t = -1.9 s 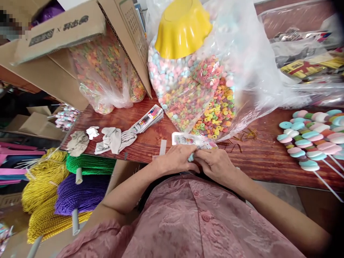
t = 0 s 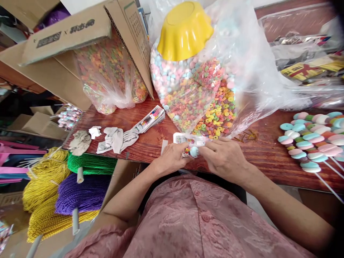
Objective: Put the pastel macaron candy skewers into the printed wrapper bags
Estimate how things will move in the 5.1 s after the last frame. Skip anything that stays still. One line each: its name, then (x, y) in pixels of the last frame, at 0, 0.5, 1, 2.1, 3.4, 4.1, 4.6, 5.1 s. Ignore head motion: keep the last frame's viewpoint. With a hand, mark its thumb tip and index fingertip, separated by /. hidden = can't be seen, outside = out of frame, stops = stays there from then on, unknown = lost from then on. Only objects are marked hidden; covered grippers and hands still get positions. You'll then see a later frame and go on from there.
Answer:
pastel macaron candy skewer: (191, 152) (192, 153) (190, 160) (190, 154) (182, 154) (196, 162) (180, 164) (186, 166)
printed wrapper bag: (187, 152) (190, 153) (190, 161) (190, 154) (182, 154) (196, 164) (179, 167) (186, 167)
left hand: (193, 158)/(193, 154) (189, 157)/(188, 153) (196, 164)/(196, 159) (206, 167)/(205, 156) (179, 132)/(177, 137) (195, 145)/(201, 148) (194, 150)/(193, 158) (198, 170)/(194, 177)
right hand: (206, 152)/(204, 156) (211, 154)/(206, 155) (201, 158)/(197, 158) (205, 150)/(202, 152) (192, 140)/(198, 117) (196, 141)/(192, 143) (202, 150)/(188, 147) (203, 167)/(201, 171)

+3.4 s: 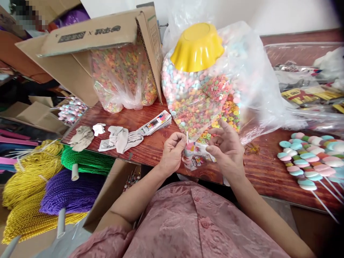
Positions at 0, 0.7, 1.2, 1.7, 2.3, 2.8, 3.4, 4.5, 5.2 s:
pastel macaron candy skewer: (191, 160) (204, 169) (187, 170) (192, 172) (198, 175) (194, 176) (193, 173) (189, 190) (207, 156)
printed wrapper bag: (191, 160) (204, 170) (186, 172) (192, 173) (198, 175) (193, 177) (192, 175) (187, 189) (207, 156)
left hand: (190, 138)/(186, 143) (205, 152)/(209, 156) (203, 156)/(200, 165) (204, 176)/(199, 183) (205, 173)/(201, 180) (208, 165)/(204, 167) (205, 162)/(202, 165) (208, 207)/(205, 198) (207, 182)/(206, 185)
right hand: (202, 147)/(210, 125) (205, 149)/(202, 150) (209, 157)/(196, 153) (207, 174)/(205, 178) (229, 164)/(227, 163) (235, 158)/(231, 162) (206, 161)/(200, 156) (212, 196)/(205, 198) (213, 153)/(216, 159)

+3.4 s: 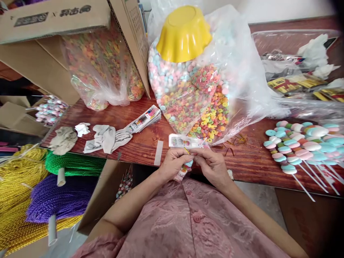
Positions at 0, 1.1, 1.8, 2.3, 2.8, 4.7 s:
pastel macaron candy skewer: (184, 169) (179, 186) (197, 151) (185, 152) (153, 180) hidden
printed wrapper bag: (183, 171) (177, 186) (197, 151) (185, 152) (153, 180) hidden
left hand: (195, 157)/(192, 160) (198, 202)/(195, 193) (197, 177)/(196, 180) (189, 165)/(194, 148) (149, 179)/(154, 181) (184, 151)/(187, 150)
right hand: (196, 156)/(190, 151) (202, 191)/(195, 193) (202, 148)/(206, 154) (192, 149)/(193, 155) (172, 176)/(173, 174) outside/(336, 178)

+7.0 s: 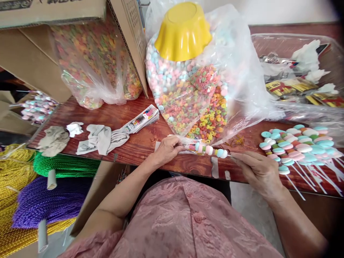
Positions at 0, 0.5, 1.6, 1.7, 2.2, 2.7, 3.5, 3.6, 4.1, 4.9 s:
pastel macaron candy skewer: (207, 150) (212, 157) (202, 157) (200, 158) (200, 156) (195, 162) (199, 164) (198, 166) (199, 163) (194, 160)
printed wrapper bag: (187, 145) (187, 148) (187, 154) (188, 155) (190, 154) (186, 160) (192, 163) (193, 165) (196, 161) (193, 160)
left hand: (185, 147)/(180, 149) (186, 149)/(179, 149) (189, 158)/(183, 160) (189, 159)/(184, 160) (192, 158)/(190, 152) (190, 163)/(184, 160) (199, 173)/(191, 169) (202, 175)/(193, 171) (206, 181)/(205, 163) (197, 170)/(190, 168)
right hand: (236, 159)/(229, 156) (245, 164)/(236, 162) unknown

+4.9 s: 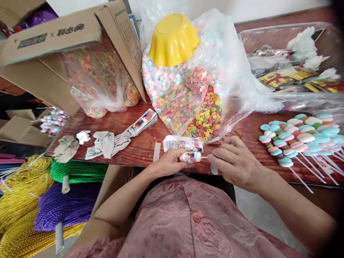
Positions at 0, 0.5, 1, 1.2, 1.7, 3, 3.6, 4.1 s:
pastel macaron candy skewer: (189, 157) (191, 161) (194, 159) (190, 150) (188, 163) (185, 163) (196, 154) (192, 156)
printed wrapper bag: (189, 157) (191, 161) (194, 159) (190, 150) (188, 164) (183, 165) (196, 154) (192, 156)
left hand: (193, 166)/(187, 165) (201, 167)/(191, 166) (199, 158)/(199, 163) (195, 149)/(195, 153) (194, 147)/(192, 156) (196, 153)/(193, 157) (201, 155)/(200, 162) (198, 155)/(193, 162)
right hand: (217, 159)/(211, 163) (206, 164)/(202, 169) (206, 153)/(198, 156) (205, 148)/(201, 137) (195, 144)/(192, 148) (228, 148)/(227, 152) (205, 159)/(193, 153) (202, 159)/(195, 146)

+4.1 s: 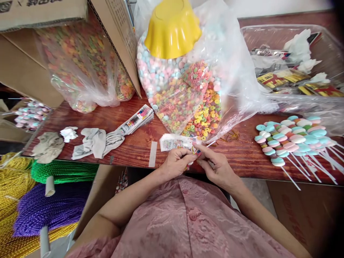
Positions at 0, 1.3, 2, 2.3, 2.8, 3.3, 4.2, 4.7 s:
pastel macaron candy skewer: (191, 158) (190, 178) (217, 173) (199, 176) (177, 164) hidden hidden hidden
printed wrapper bag: (191, 158) (189, 178) (217, 173) (199, 178) (177, 164) hidden hidden hidden
pastel macaron candy skewer: (268, 150) (268, 150) (268, 150) (268, 150) (268, 150) (268, 150) (283, 155) (266, 161)
left hand: (197, 156)/(192, 163) (198, 194)/(196, 186) (204, 146)/(204, 127) (204, 164)/(204, 146) (171, 165)/(178, 162) (154, 175)/(160, 169) (184, 146)/(183, 150) (183, 143)/(181, 148)
right hand: (201, 161)/(194, 146) (207, 183)/(202, 187) (203, 155)/(204, 159) (201, 157)/(198, 154) (177, 167)/(182, 169) (195, 162)/(192, 167) (336, 172)/(325, 170) (299, 167)/(297, 173)

